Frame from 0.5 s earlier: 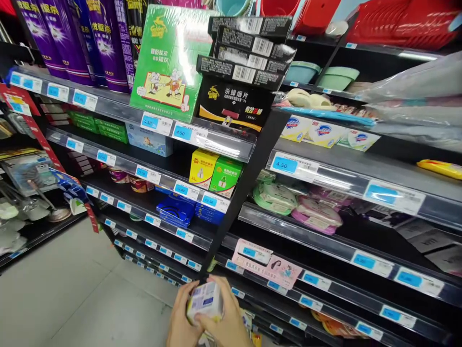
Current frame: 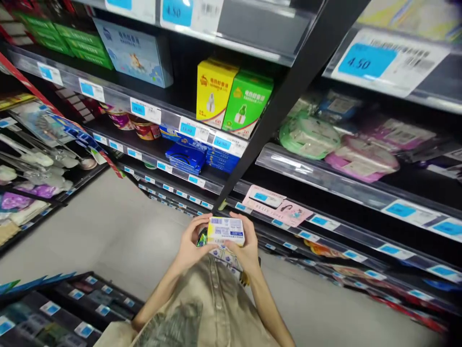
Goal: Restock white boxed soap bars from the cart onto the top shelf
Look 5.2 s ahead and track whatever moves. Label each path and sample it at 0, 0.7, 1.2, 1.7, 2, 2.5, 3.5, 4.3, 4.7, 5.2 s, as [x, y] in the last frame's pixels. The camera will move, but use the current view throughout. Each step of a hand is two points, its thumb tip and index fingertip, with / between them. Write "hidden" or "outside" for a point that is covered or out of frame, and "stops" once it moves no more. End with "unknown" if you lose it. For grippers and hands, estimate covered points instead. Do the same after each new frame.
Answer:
white and yellow soap box: [226, 231] [226, 237] [221, 238] [221, 238] [220, 238] [220, 238] [253, 236] [253, 238] [252, 238] [244, 242]
left hand: [218, 245]/[210, 222] [214, 236]/[211, 225] [210, 233]/[211, 226] [210, 232]/[211, 226] [210, 232]/[211, 225] [209, 232]/[211, 226] [221, 253]/[224, 238] [222, 254]/[225, 241] [222, 255]/[223, 239] [222, 255]/[223, 238]
right hand: [224, 239]/[236, 217] [238, 235]/[227, 226] [235, 230]/[226, 226] [235, 230]/[226, 226] [234, 230]/[225, 226] [233, 230]/[225, 227] [236, 235]/[234, 226] [235, 241]/[233, 226] [234, 240]/[232, 229] [235, 230]/[225, 228]

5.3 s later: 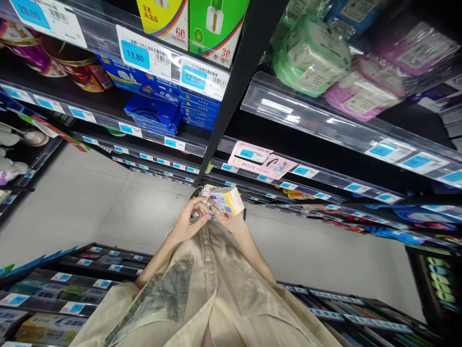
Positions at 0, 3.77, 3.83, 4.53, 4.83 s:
white and yellow soap box: [227, 200] outside outside hidden hidden
right hand: [219, 191]/[209, 191] [249, 223]/[241, 222] [248, 230]/[240, 228] [273, 239]/[265, 235] [281, 249]/[274, 244]

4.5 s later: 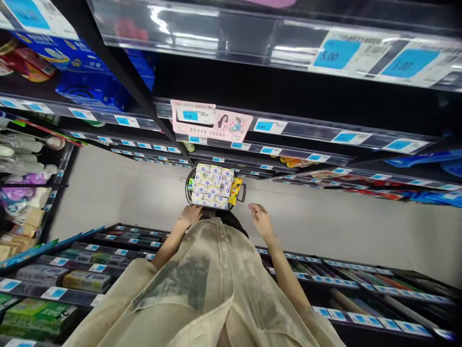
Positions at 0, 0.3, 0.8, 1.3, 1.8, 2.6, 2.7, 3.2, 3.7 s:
white and yellow soap box: hidden hidden hidden [229, 174] [229, 174] [228, 186] [226, 192] [194, 221] [179, 208]
left hand: [201, 213]/[202, 208] [224, 221]/[224, 215] [215, 220]/[216, 212] [213, 230]/[215, 226] [215, 237]/[217, 235] [209, 230]/[213, 230] [208, 228]/[211, 228] [193, 216]/[197, 219] [179, 195]/[190, 195]
right hand: [254, 209]/[247, 206] [265, 219]/[259, 215] [249, 204]/[248, 191] [236, 185]/[237, 171] [233, 178]/[233, 168] [232, 190]/[234, 191] [231, 196]/[232, 197] [201, 230]/[203, 221] [196, 196]/[198, 194]

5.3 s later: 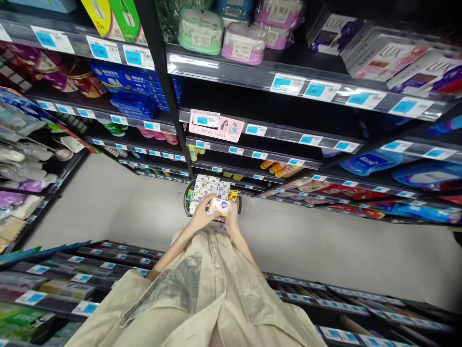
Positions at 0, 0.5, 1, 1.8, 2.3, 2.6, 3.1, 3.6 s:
white and yellow soap box: [220, 206] [216, 211] [213, 218] [215, 218] [207, 217] [192, 218] [189, 218] [193, 216]
left hand: [220, 214]/[218, 198] [211, 220]/[213, 201] [207, 228]/[209, 206] [208, 224]/[209, 205] [202, 232]/[206, 210] [199, 235]/[207, 213] [200, 231]/[208, 217] [200, 231]/[207, 218]

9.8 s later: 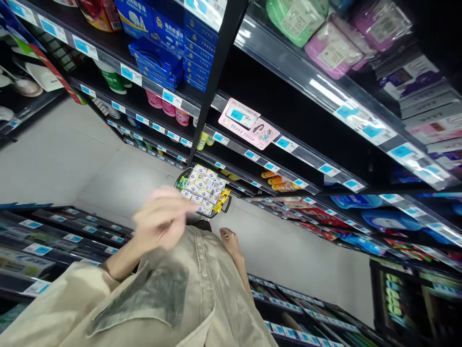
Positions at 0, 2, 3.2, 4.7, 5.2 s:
white and yellow soap box: hidden [215, 178] [171, 224] [190, 211] hidden
left hand: [191, 207]/[197, 199] [177, 234]/[178, 235] [179, 220]/[176, 223] [195, 212]/[192, 209] unknown
right hand: [221, 233]/[217, 232] [214, 182]/[221, 174] [177, 221]/[177, 217] unknown

